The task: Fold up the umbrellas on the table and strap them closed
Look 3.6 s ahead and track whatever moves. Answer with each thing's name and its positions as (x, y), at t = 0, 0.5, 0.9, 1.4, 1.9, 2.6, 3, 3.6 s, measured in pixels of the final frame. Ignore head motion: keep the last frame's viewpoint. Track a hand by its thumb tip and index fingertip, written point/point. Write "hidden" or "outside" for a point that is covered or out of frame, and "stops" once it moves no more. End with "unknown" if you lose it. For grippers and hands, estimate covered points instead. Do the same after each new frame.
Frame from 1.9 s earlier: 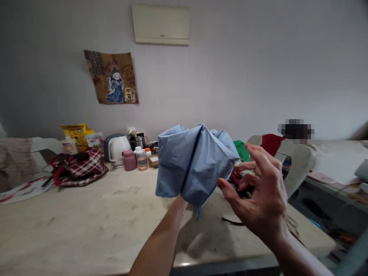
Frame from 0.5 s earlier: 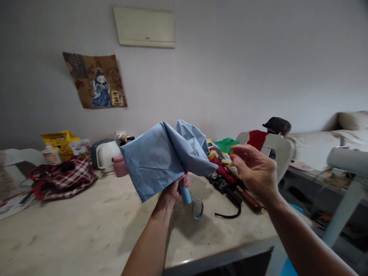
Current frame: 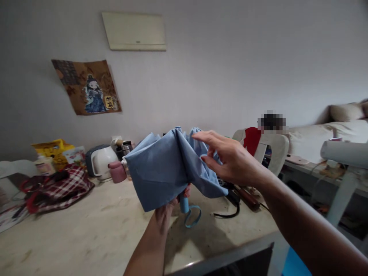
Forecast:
light blue folding umbrella: (171, 165) (177, 171) (180, 166) (169, 163) (174, 162) (177, 166) hidden hidden
right hand: (206, 157)/(190, 141) (213, 171)/(199, 169) (229, 153)/(226, 148) (219, 161)/(221, 147) (202, 171)/(198, 173) (205, 150)/(212, 141) (222, 141)/(224, 138) (203, 126)/(201, 122)

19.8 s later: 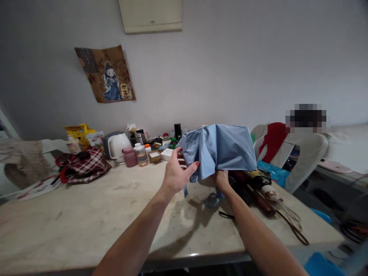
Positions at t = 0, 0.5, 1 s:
left hand: (192, 159)/(183, 150) (175, 150)/(171, 152) (181, 169)/(184, 168)

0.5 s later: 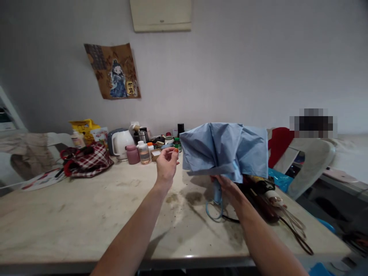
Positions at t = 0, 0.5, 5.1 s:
light blue folding umbrella: (223, 155) (222, 153) (216, 150)
left hand: (180, 150)/(176, 151) (186, 169)/(188, 169) (210, 156)/(205, 158)

